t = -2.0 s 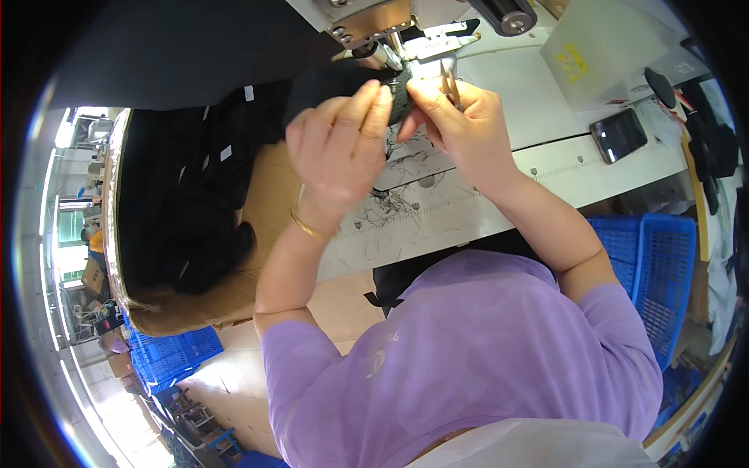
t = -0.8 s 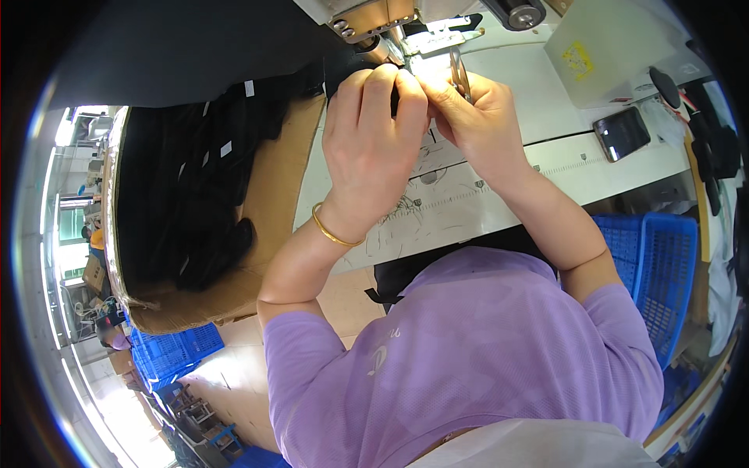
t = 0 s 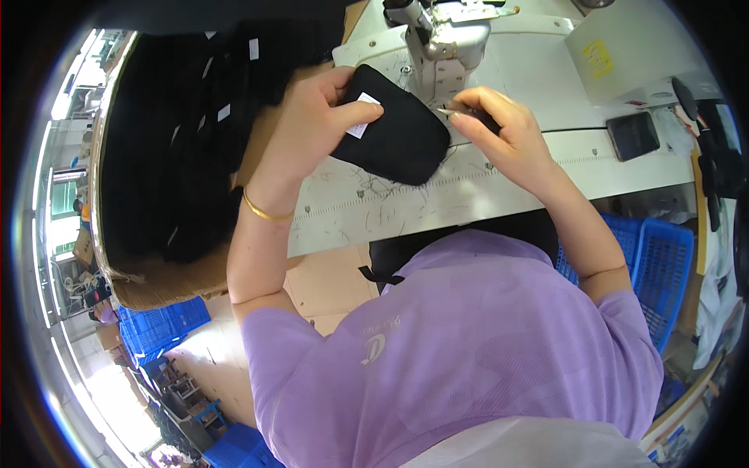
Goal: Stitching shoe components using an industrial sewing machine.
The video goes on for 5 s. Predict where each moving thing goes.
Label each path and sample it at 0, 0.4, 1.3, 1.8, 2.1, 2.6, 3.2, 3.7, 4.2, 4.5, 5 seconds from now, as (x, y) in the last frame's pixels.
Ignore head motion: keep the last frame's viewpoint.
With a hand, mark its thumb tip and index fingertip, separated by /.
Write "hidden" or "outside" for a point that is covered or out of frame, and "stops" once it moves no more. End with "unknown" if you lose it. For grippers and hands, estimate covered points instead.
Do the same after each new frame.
thread snips: (470, 115) (469, 129) (460, 121) hidden hidden hidden (335, 8) (357, 5) (387, 44) outside outside
black shoe tongue: (392, 126) (415, 165) (425, 152) hidden hidden hidden hidden hidden hidden hidden hidden
large cardboard box: (193, 187) (193, 187) (193, 187) (193, 187) (192, 172) (202, 158) (142, 174) stops
pile of black shoe tongues: (187, 135) (187, 135) (187, 135) (187, 135) (187, 135) (187, 135) (213, 108) (236, 106) (263, 139) (253, 157) (261, 142)
left hand: (375, 103)/(376, 90) (396, 135)/(413, 123) (411, 118)/(418, 114) (309, 165)/(273, 147) (241, 270)/(206, 303) (251, 262)/(245, 259) (198, 70)/(184, 37) (236, 87)/(235, 68) (318, 196)/(309, 158) (358, 220)/(330, 192) (398, 217)/(376, 169)
right hand: (455, 118)/(457, 111) (452, 148)/(456, 133) (450, 134)/(450, 139) (496, 13)/(486, 12) (416, 12)/(408, 10) outside (328, 20)/(334, 24) (350, 26)/(351, 19) (390, 73)/(390, 65) (392, 23)/(395, 23) outside

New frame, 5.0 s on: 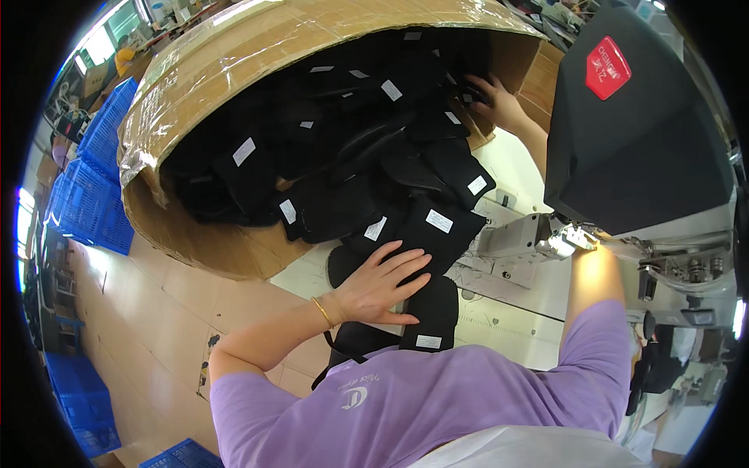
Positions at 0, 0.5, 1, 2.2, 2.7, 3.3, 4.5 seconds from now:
thread snips: (475, 94) (522, 137) (596, 285) (553, 330) (561, 320) (553, 322) (533, 323)
pile of black shoe tongues: (345, 175) (335, 155) stops
black shoe tongue: hidden (503, 115) (568, 278) (536, 317) (543, 317) (567, 309) (567, 309)
black shoe tongue: hidden hidden hidden hidden (409, 101) (499, 297) (501, 281)
black shoe tongue: hidden hidden hidden hidden hidden (504, 307) (528, 322)
left hand: (414, 318)/(428, 275) (467, 180)/(470, 123) (452, 52)/(441, 18) (453, 55)/(444, 41) (413, 90)/(379, 63) (475, 328)/(506, 316) (508, 266)/(508, 251)
right hand: (474, 103)/(468, 74) (512, 131)/(510, 113) (574, 284)/(577, 271) (534, 327)/(537, 317) (544, 320)/(544, 308) (538, 315)/(556, 301) (510, 313)/(512, 297)

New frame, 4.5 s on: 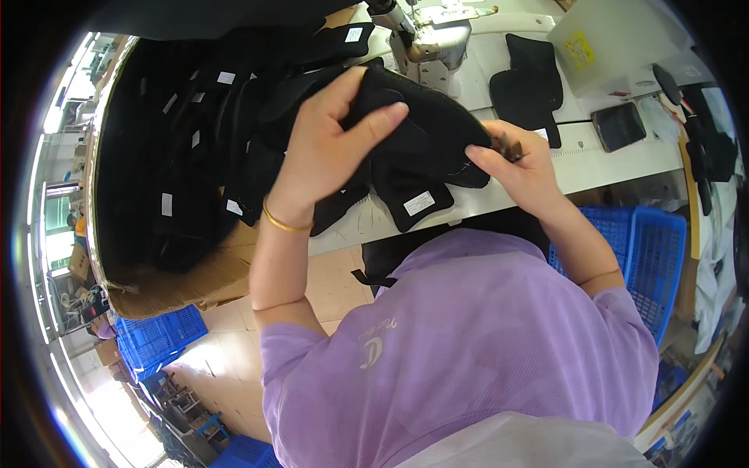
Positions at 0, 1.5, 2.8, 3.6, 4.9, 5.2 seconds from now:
thread snips: (506, 147) (461, 79) (470, 54) (476, 74) (473, 136) (440, 126)
black shoe tongue: (419, 126) (385, 64) (378, 64) (389, 60) (400, 149) (407, 170)
left hand: (399, 109)/(393, 94) (376, 82)/(398, 59) (418, 103)/(424, 87) (393, 75)/(395, 47) (378, 114)/(384, 108) (393, 130)/(399, 127)
right hand: (465, 153)/(459, 133) (422, 72)/(423, 102) (427, 52)/(438, 89) (445, 57)/(425, 82) (462, 118)/(444, 132) (435, 123)/(428, 129)

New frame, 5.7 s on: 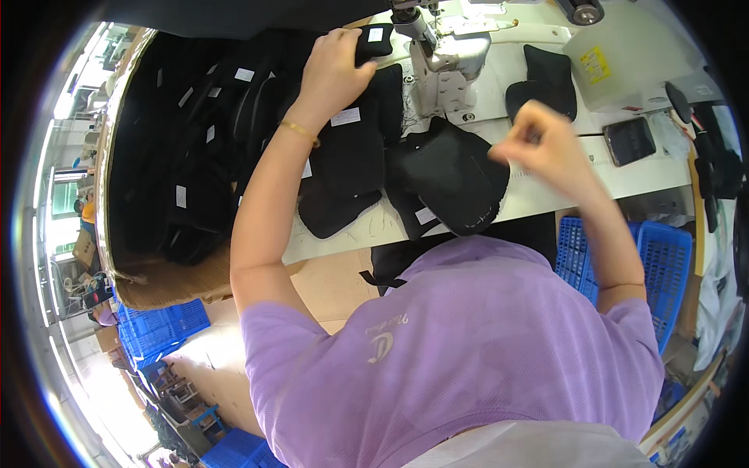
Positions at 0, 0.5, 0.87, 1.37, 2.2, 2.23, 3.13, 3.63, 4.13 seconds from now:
thread snips: (532, 135) (560, 90) (536, 84) (490, 77) (475, 77) (476, 74) (481, 61) (489, 60) (497, 80)
black shoe tongue: (454, 175) (526, 114) hidden hidden hidden hidden hidden hidden hidden
black shoe tongue: (360, 43) (316, 67) (395, 119) (418, 86) (411, 69) (413, 70) (412, 57) (408, 47) (428, 61)
left hand: (370, 55)/(363, 38) (278, 25)/(287, 25) (358, 106)/(363, 92) (394, 33)/(402, 24) (380, 82)/(408, 58) (380, 81)/(408, 56) (429, 98)/(413, 88) (434, 83)/(442, 67) (421, 77)/(425, 55)
right hand: (496, 148)/(517, 140) (537, 99)/(552, 102) (475, 103)/(468, 119) (458, 85)/(471, 105) (445, 80)/(441, 115) (445, 76)/(441, 112) (450, 60)/(447, 96) (456, 61)/(455, 97) (471, 66)/(448, 88)

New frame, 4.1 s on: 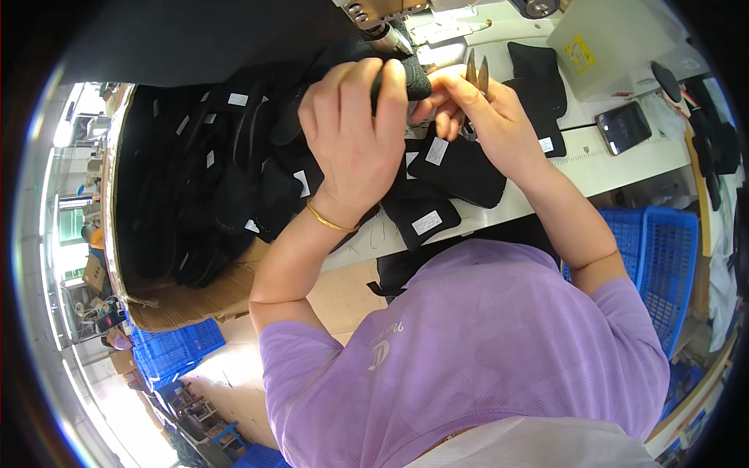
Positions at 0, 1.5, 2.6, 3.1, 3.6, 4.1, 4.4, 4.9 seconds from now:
thread snips: (475, 84) (452, 136) hidden (480, 114) (463, 107) (446, 78) (454, 75) (454, 69)
black shoe tongue: (396, 80) (418, 173) hidden hidden hidden hidden hidden hidden
black shoe tongue: hidden hidden (333, 110) (395, 108) (388, 96) (382, 83) (370, 74) (367, 68)
left hand: (399, 91)/(399, 70) (394, 144)/(399, 136) (341, 122)/(326, 102) (362, 55)/(366, 38) (347, 59)/(341, 42) (366, 95)/(387, 71) (368, 96)/(386, 63) (406, 98)/(383, 89)
right hand: (448, 74)/(428, 98) (456, 133)/(445, 150) (460, 119)/(449, 122) (445, 122)/(451, 130) (431, 112)/(446, 144) (417, 83)/(425, 119) (419, 76)/(419, 99) (425, 71)/(422, 107)

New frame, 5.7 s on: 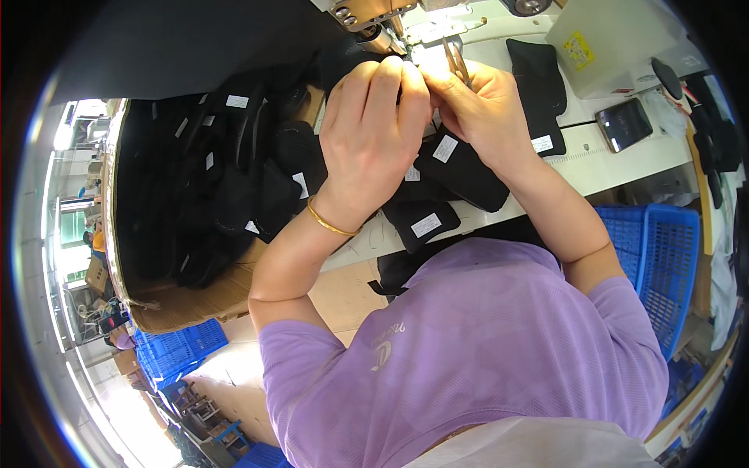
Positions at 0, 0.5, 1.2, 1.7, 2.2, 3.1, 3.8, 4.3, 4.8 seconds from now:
thread snips: (456, 63) (465, 90) (464, 138) (456, 195) (429, 169) (535, 18) (460, 138) (477, 98) (470, 85)
black shoe tongue: (363, 61) (382, 79) (403, 171) (407, 136) (399, 138) (516, 56) hidden hidden hidden
black shoe tongue: hidden hidden hidden hidden hidden (347, 155) (364, 137) (392, 110) (395, 102)
left hand: (411, 93)/(410, 74) (374, 86)/(385, 58) (392, 131)/(397, 118) (385, 126)/(382, 95) (402, 138)/(398, 106) (371, 161)/(327, 121) (347, 142)/(330, 81) (377, 56)/(381, 47) (377, 56)/(369, 49)
right hand: (428, 68)/(429, 105) (450, 83)/(419, 105) (442, 173)/(452, 142) (446, 186)/(450, 168) (416, 191)/(443, 160) (522, 31)/(531, 38) (429, 145)/(419, 142) (435, 116)/(446, 112) (430, 101)/(442, 114)

